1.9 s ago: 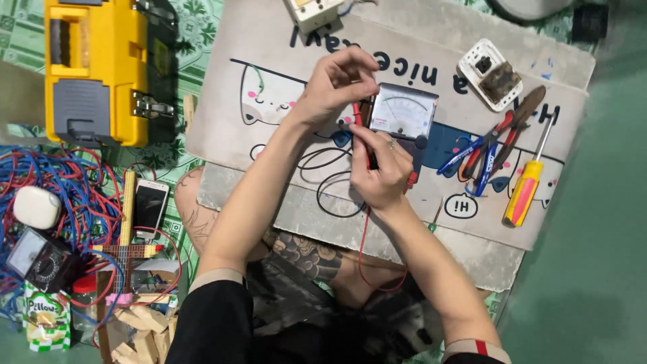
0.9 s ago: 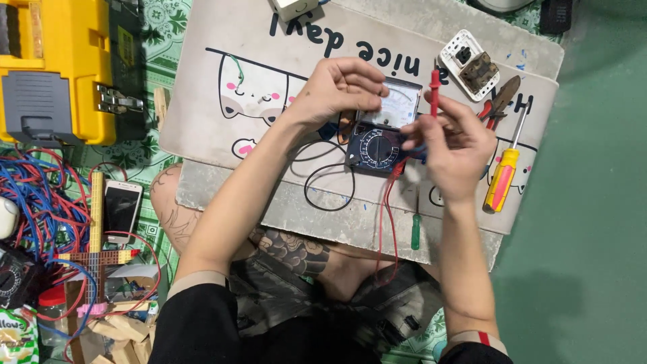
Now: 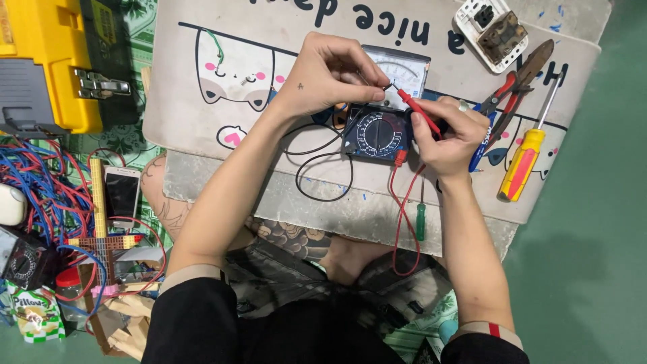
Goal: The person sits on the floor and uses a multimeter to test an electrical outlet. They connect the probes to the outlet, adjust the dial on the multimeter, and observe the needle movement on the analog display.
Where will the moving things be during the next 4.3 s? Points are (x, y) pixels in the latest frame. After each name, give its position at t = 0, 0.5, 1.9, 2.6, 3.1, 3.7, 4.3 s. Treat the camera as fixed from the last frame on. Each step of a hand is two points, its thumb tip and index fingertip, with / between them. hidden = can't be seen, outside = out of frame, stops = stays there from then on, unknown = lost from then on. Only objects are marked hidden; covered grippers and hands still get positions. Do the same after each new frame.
left hand: (381, 96)/(372, 84) (378, 97)/(366, 86) stops

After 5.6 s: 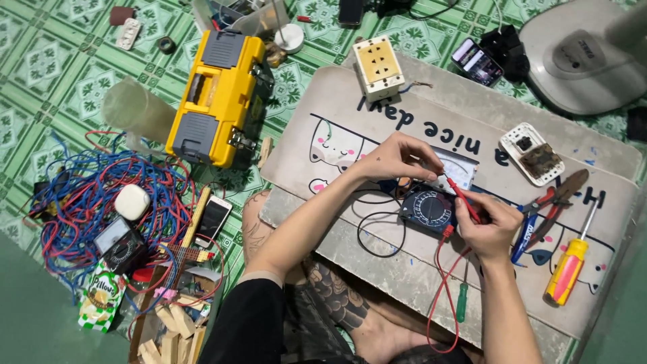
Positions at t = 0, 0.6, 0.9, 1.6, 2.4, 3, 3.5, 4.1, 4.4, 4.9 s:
red test probe: (463, 199) (474, 196) (480, 202) (440, 215) (436, 214) (437, 210) (431, 218) (431, 218) (431, 219) (474, 191)
left hand: (432, 179)/(440, 165) (429, 169)/(442, 143) (430, 163)/(440, 138) (425, 167)/(437, 143) (423, 168)/(434, 149) (424, 169)/(433, 150) (424, 170)/(435, 153) (423, 170)/(433, 153) (422, 170)/(432, 154) (428, 181)/(438, 156)
right hand: (458, 198)/(459, 193) (471, 195)/(470, 188) (483, 203)/(480, 195) (438, 215)/(427, 196) (428, 217)/(427, 194) (430, 216)/(435, 197) (435, 222)/(431, 198) (435, 222)/(430, 199) (439, 224)/(428, 199) (477, 197)/(479, 182)

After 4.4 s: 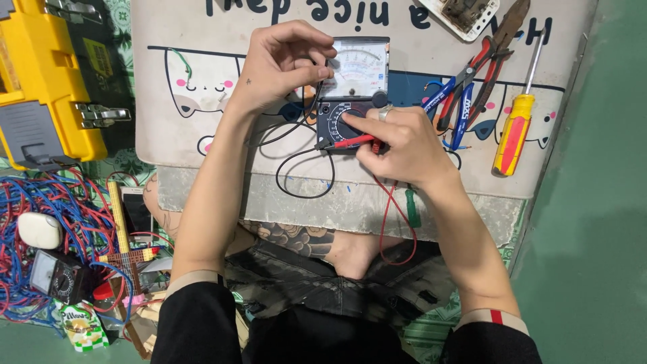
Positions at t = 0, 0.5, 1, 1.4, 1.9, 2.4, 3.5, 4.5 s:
red test probe: (358, 141) (402, 84) (387, 100) (383, 106) (381, 104) (381, 107) (383, 107) (361, 138)
black test probe: (319, 87) (332, 98) (333, 103) (330, 108) (330, 107) (330, 108) (330, 109) (325, 108)
left hand: (328, 74)/(331, 45) (339, 91)/(340, 47) (340, 96)/(348, 43) (338, 103)/(349, 50) (338, 103)/(349, 52) (335, 104)/(347, 61) (338, 104)/(349, 66) (336, 97)/(342, 58)
right hand: (369, 142)/(346, 117) (407, 90)/(405, 69) (388, 107)/(382, 92) (383, 110)/(378, 98) (383, 109)/(378, 90) (384, 113)/(385, 106) (384, 113)/(386, 106) (373, 137)/(352, 124)

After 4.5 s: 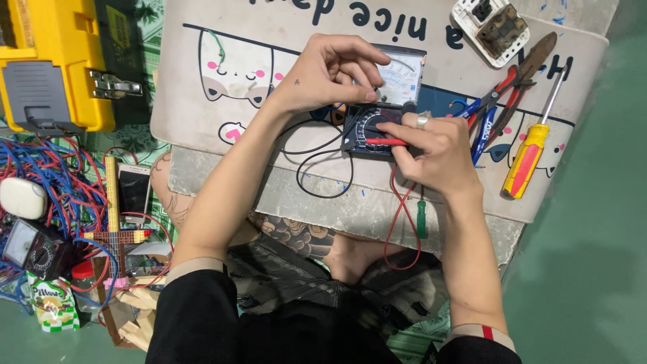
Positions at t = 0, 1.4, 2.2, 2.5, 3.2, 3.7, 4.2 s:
red test probe: (389, 142) (380, 139) (379, 144) (383, 130) (412, 106) (397, 101) (395, 99)
left hand: (371, 99)/(384, 62) (379, 95)/(395, 61) (372, 100)/(390, 73) (371, 98)/(386, 68) (372, 97)/(383, 60) (371, 103)/(381, 66) (363, 84)/(376, 54)
right hand: (401, 143)/(383, 128) (391, 142)/(370, 134) (402, 150)/(375, 136) (402, 137)/(376, 123) (413, 113)/(409, 96) (412, 112)/(405, 100) (405, 105)/(399, 89)

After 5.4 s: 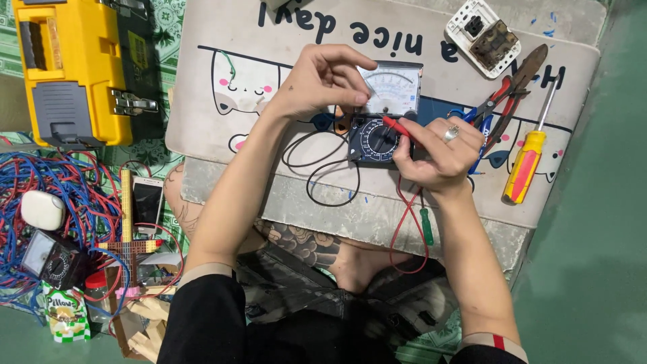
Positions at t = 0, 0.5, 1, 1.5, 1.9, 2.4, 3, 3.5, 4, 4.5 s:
red test probe: (401, 130) (391, 128) (387, 134) (390, 130) (386, 133) (391, 130) (390, 127) (384, 143) stops
black test probe: (355, 113) (353, 127) (353, 128) (354, 126) (354, 127) (355, 125) (355, 119) (338, 125) (335, 127) (331, 128)
left hand: (362, 101)/(372, 66) (360, 118)/(378, 79) (361, 124)/(386, 66) (362, 123)/(385, 73) (359, 122)/(382, 80) (361, 121)/(381, 84) (359, 111)/(372, 80) (351, 128)/(365, 108) (354, 131)/(367, 110) (357, 134)/(368, 115)
right hand: (406, 131)/(402, 121) (400, 130)/(396, 120) (396, 135)/(393, 126) (397, 133)/(394, 124) (396, 135)/(391, 125) (397, 133)/(394, 122) (413, 141)/(401, 119) (400, 138)/(393, 124) (399, 134)/(392, 124) (395, 136)/(396, 134)

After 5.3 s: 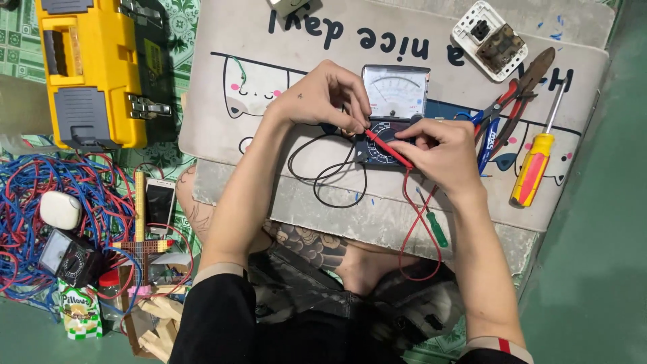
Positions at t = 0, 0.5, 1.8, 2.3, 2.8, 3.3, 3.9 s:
red test probe: (388, 149) (386, 152) (383, 150) (382, 148) (382, 147) (379, 150) (372, 152)
right hand: (394, 145)/(399, 136) (391, 144)/(398, 144) (399, 152)/(390, 134) (403, 152)/(385, 140) (404, 153)/(387, 139) (393, 153)/(385, 140) (381, 142)/(382, 138)

